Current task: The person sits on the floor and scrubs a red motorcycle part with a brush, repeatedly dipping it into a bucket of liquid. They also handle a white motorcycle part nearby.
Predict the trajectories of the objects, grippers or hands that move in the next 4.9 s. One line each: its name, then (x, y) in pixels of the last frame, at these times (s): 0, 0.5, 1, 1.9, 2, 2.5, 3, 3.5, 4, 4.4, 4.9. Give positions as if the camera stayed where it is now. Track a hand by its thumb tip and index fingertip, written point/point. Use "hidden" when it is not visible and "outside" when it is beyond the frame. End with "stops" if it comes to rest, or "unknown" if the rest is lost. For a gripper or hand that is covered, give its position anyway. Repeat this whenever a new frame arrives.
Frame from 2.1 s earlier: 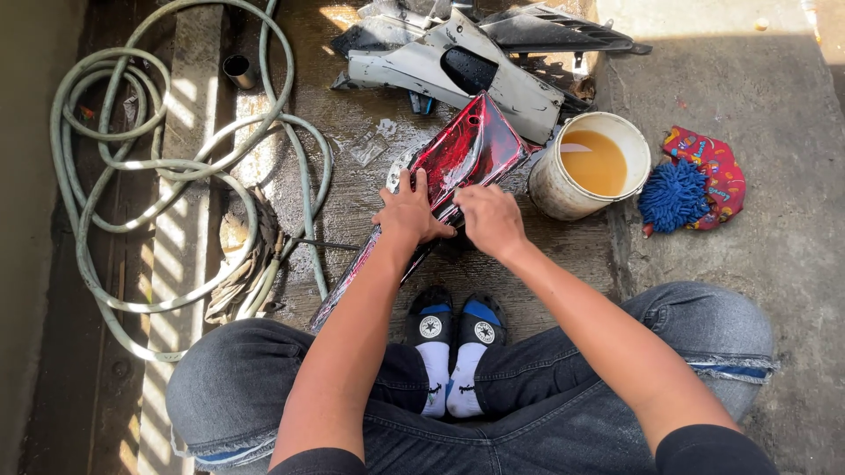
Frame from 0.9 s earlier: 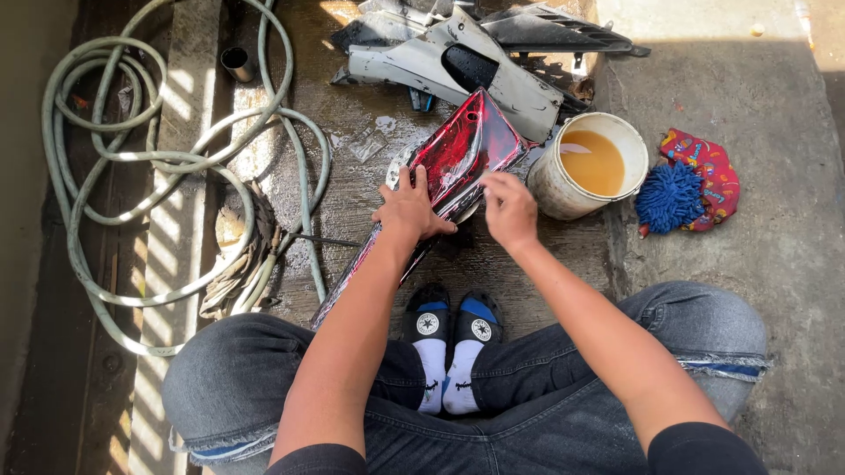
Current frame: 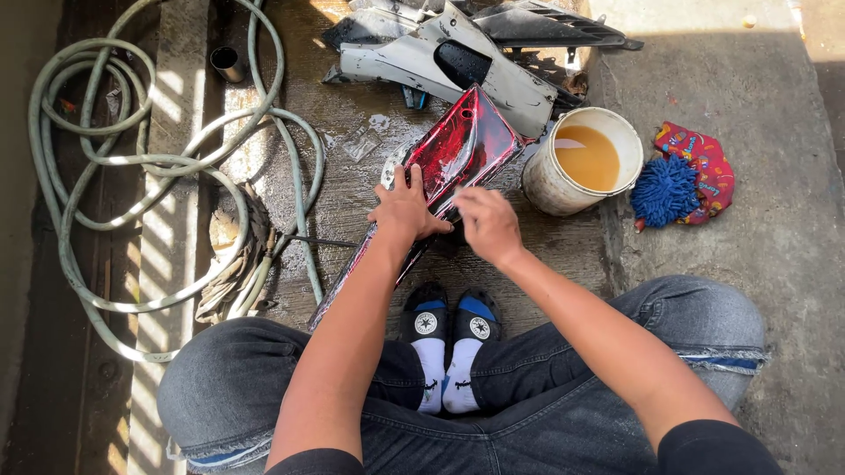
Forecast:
right hand: (463, 209)/(451, 205) (476, 187)/(461, 186) (466, 210)/(455, 209) (491, 198)/(475, 183) (488, 208)/(464, 182) (486, 221)/(468, 192) (488, 214)/(469, 183) (481, 204)/(457, 191) (473, 202)/(455, 198) (484, 190)/(465, 181) (471, 206)/(451, 202)

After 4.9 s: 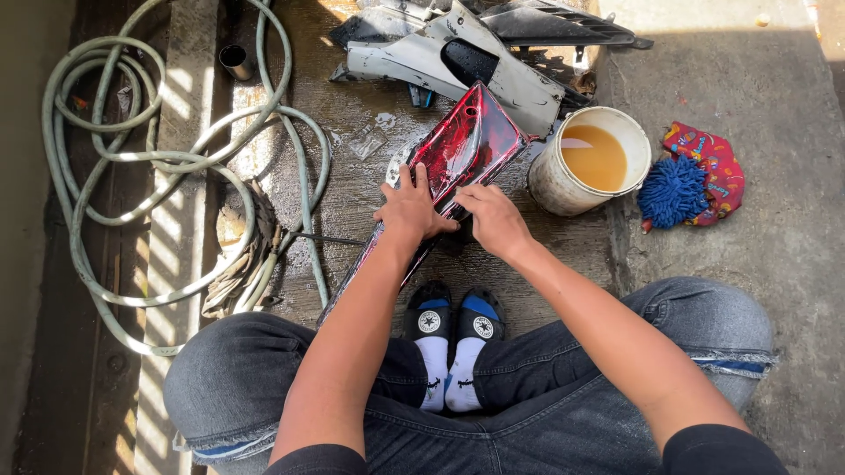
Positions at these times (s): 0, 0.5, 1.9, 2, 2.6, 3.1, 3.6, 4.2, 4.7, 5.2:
right hand: (476, 206)/(456, 202) (493, 190)/(473, 182) (488, 202)/(471, 193) (474, 217)/(458, 212) (488, 201)/(467, 193) (476, 200)/(456, 198) (486, 190)/(465, 185) (486, 185)/(461, 184) (462, 209)/(436, 210) (486, 190)/(459, 183)

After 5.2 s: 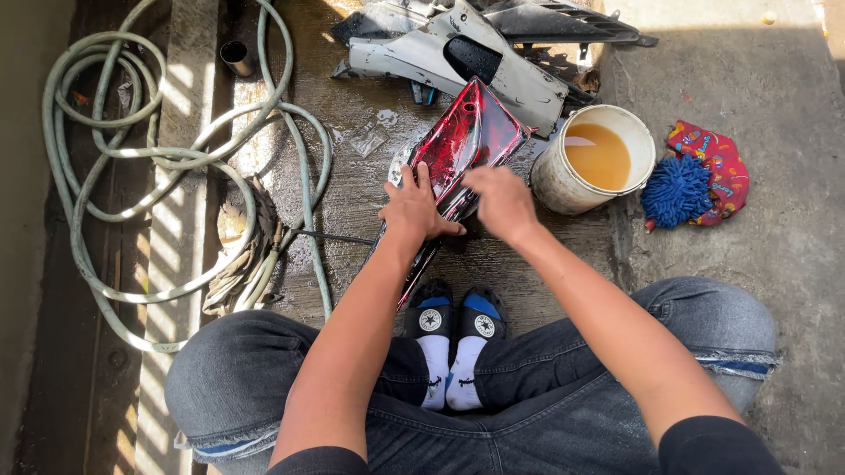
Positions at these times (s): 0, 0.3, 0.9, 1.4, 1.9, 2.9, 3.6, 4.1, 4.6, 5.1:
left hand: (460, 229)/(419, 165) (461, 228)/(418, 164) (462, 229)/(418, 164) (464, 229)/(419, 165) (466, 226)/(420, 163) (472, 233)/(423, 168) (470, 233)/(423, 170) (454, 226)/(424, 173) (473, 234)/(424, 170) (446, 270)/(404, 197)
right hand: (490, 189)/(462, 183) (478, 202)/(457, 198) (481, 210)/(462, 200) (483, 211)/(466, 197) (492, 196)/(479, 184) (574, 132)/(569, 136) (584, 117)/(574, 127) (452, 219)/(437, 200) (486, 155)/(487, 130) (506, 147)/(512, 156)

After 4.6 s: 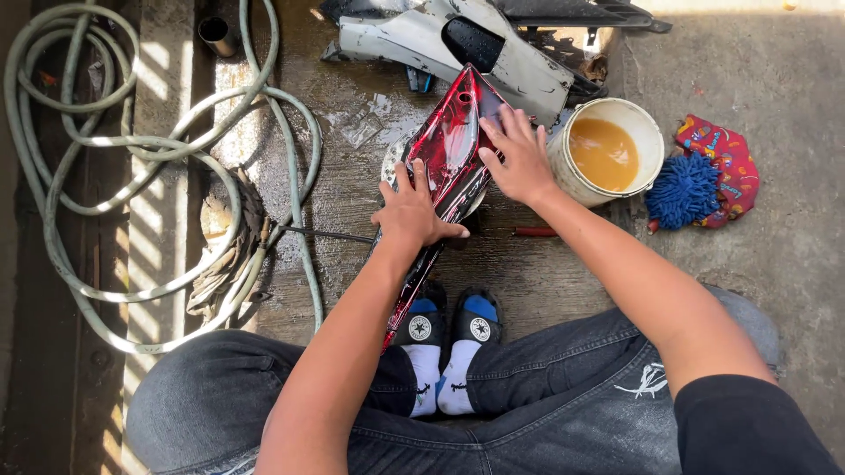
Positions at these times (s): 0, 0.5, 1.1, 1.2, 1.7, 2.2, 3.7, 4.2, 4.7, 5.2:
red motorcycle body panel: (446, 175) (442, 174) (447, 142) (449, 143) (446, 148) (447, 159) stops
small red-handled tool: (535, 232) (535, 232) (535, 232) (535, 232) (530, 226) (535, 228) (497, 168) (489, 173) (496, 168) hidden
left hand: (464, 234)/(413, 163) (436, 269)/(392, 191) (441, 223)/(413, 153) (444, 222)/(416, 156) (447, 218)/(413, 157) (434, 226)/(403, 166) (439, 247)/(424, 187) stops
right hand: (480, 148)/(481, 120) (502, 137)/(509, 145) (519, 119)/(525, 108) (520, 123)/(525, 111) (523, 226)/(523, 218) (532, 236)/(539, 228) (502, 174)/(482, 155) (496, 186)/(477, 162) (495, 177)/(484, 150) (499, 177)/(473, 151)

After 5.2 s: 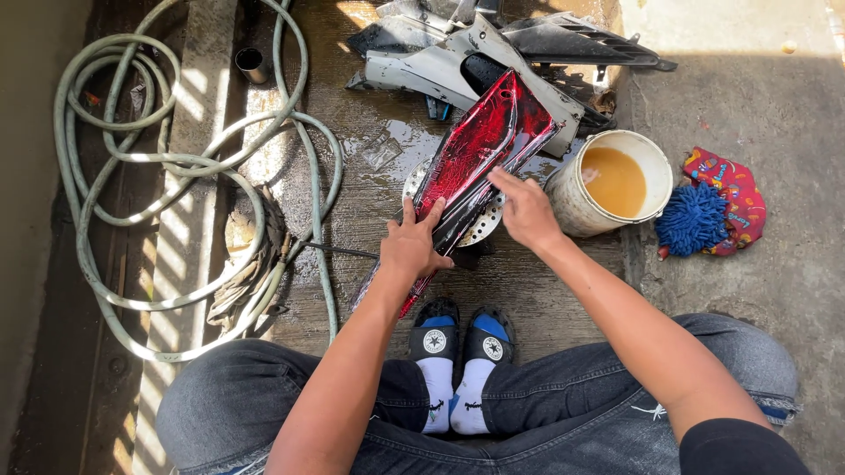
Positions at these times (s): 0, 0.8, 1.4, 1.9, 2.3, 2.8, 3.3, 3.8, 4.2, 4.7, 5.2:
right hand: (512, 198)/(487, 172) (494, 215)/(466, 198) (502, 197)/(482, 178) (486, 218)/(463, 201) (497, 203)/(474, 187) (518, 184)/(502, 161) (501, 211)/(479, 189) (506, 208)/(484, 188) (512, 204)/(494, 180) (499, 213)/(474, 197) (504, 192)/(484, 175)

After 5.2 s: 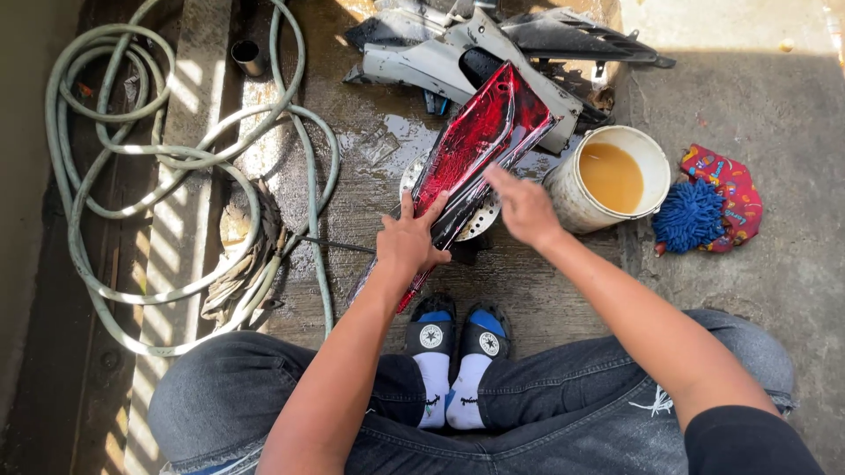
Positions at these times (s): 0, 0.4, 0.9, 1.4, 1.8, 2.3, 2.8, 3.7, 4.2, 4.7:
right hand: (502, 188)/(482, 172) (507, 189)/(487, 167) (478, 211)/(456, 196) (498, 191)/(475, 175) (514, 180)/(495, 162) (493, 209)/(470, 193) (512, 193)/(492, 181) (486, 223)/(461, 211) (492, 203)/(467, 189) (473, 230)/(440, 216)

